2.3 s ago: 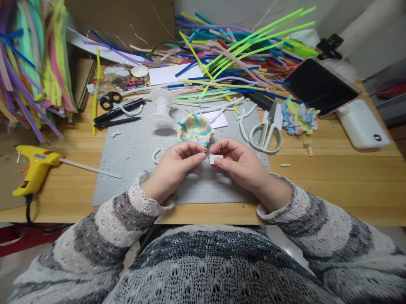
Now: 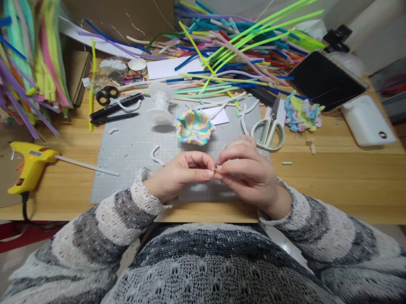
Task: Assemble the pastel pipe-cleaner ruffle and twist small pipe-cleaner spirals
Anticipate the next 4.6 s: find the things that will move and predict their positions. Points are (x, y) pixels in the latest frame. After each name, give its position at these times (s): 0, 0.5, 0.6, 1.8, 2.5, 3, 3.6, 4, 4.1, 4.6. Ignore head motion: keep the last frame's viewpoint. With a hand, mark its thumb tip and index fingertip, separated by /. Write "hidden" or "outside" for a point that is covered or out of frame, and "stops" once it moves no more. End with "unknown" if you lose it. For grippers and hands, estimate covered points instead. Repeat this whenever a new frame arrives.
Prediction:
small gold clasp with white tag: (214, 170) (216, 170) (216, 170) (216, 162) (212, 160) stops
left hand: (216, 176)/(213, 173) (217, 174)/(214, 172) (217, 174)/(214, 172) (218, 168)/(212, 167) (215, 168)/(214, 169) (213, 165)/(211, 167) (213, 166)/(210, 168) (214, 167)/(211, 168) (215, 168)/(213, 169) (212, 166)/(209, 166)
right hand: (217, 175)/(217, 176) (219, 173)/(219, 175) (219, 172)/(219, 176) (221, 166)/(221, 168) (221, 170)/(221, 172) (216, 173)/(216, 176) (222, 169)/(215, 169) (224, 172)/(219, 170) (225, 171)/(219, 168) (220, 176)/(213, 174)

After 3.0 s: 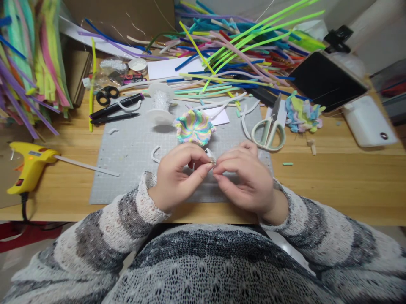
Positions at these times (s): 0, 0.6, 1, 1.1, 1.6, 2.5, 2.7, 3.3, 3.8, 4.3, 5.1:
small gold clasp with white tag: (212, 160) (212, 160) (213, 160) (213, 160) (212, 159) (218, 169) (217, 168) (218, 167) (217, 167) (217, 159) (212, 146)
left hand: (214, 166)/(212, 168) (214, 166)/(211, 169) (215, 168)/(212, 169) (216, 169)/(213, 170) (213, 167)/(210, 167) (218, 172)/(215, 170) (219, 172)/(215, 172) (219, 171)/(215, 170) (218, 171)/(214, 170) (218, 168)/(210, 166) (208, 166)/(220, 156)
right hand: (217, 174)/(217, 177) (223, 170)/(216, 170) (225, 173)/(220, 171) (226, 172)/(220, 169) (221, 176)/(214, 175) (220, 174)/(220, 169) (218, 173)/(219, 170) (220, 169)/(221, 171) (220, 173)/(220, 178) (224, 169)/(221, 171) (214, 157)/(214, 152)

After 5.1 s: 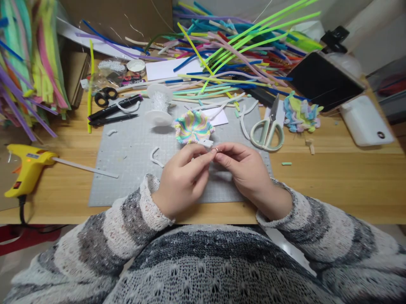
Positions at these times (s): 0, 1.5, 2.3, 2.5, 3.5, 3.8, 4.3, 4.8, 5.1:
small gold clasp with white tag: (211, 147) (216, 157) (215, 158) (216, 157) (215, 160) stops
left hand: (207, 167)/(220, 156) (211, 174)/(222, 168) (214, 176)/(221, 175) (212, 176)/(222, 173) (212, 175)/(222, 174) (209, 178)/(221, 176) (214, 180)/(224, 174) (214, 182)/(224, 177) (214, 183)/(222, 180)
right hand: (213, 158)/(214, 153) (217, 170)/(221, 172) (217, 170)/(221, 174) (217, 170)/(221, 173) (217, 173)/(219, 175) stops

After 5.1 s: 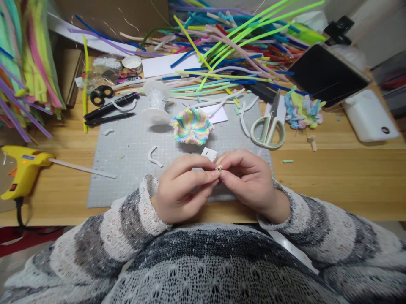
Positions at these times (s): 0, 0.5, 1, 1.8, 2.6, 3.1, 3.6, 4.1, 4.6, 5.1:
small gold clasp with white tag: (214, 160) (217, 174) (218, 177) (218, 176) (216, 173) (216, 173) (216, 180) (217, 179) stops
left hand: (212, 183)/(221, 180) (214, 181)/(218, 170) (217, 182)/(217, 180) (215, 181)/(212, 177) (217, 182)/(215, 182) (217, 183)/(217, 179) (223, 187)/(212, 178) (221, 189)/(216, 179) (220, 186)/(213, 181) (219, 184)/(221, 178)
right hand: (217, 175)/(218, 175) (218, 178)/(219, 177) (219, 180)/(219, 178) (220, 184)/(220, 180) (215, 179)/(216, 179) (215, 181)/(215, 180) (215, 185)/(216, 184) (217, 184)/(217, 182) (218, 183)/(215, 180) (216, 181)/(217, 180)

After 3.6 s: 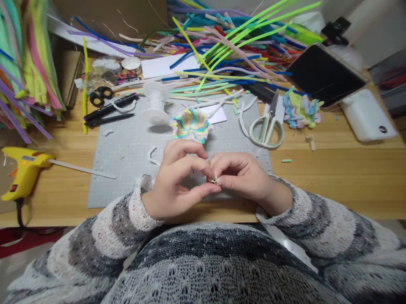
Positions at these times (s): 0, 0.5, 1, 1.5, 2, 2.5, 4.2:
small gold clasp with white tag: (215, 179) (217, 178) (217, 178) (217, 176) (216, 174) (215, 178) (230, 139)
left hand: (222, 187)/(211, 178) (220, 188)/(215, 179) (219, 185)/(212, 181) (218, 183)/(220, 177) (223, 187)/(219, 183) (222, 191)/(217, 191) unknown
right hand: (215, 185)/(215, 184) (217, 183)/(216, 182) (217, 182)/(214, 180) (215, 180)/(216, 179) (215, 181)/(216, 180) (214, 184)/(215, 182) (242, 138)/(241, 138)

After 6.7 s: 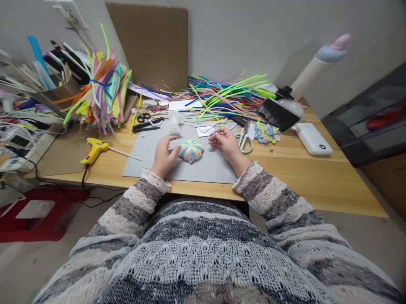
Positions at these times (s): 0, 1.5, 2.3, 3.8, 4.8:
left hand: (179, 147)/(178, 140) (189, 144)/(187, 144) (188, 162)/(186, 132) (194, 161)/(194, 133) (201, 161)/(198, 137)

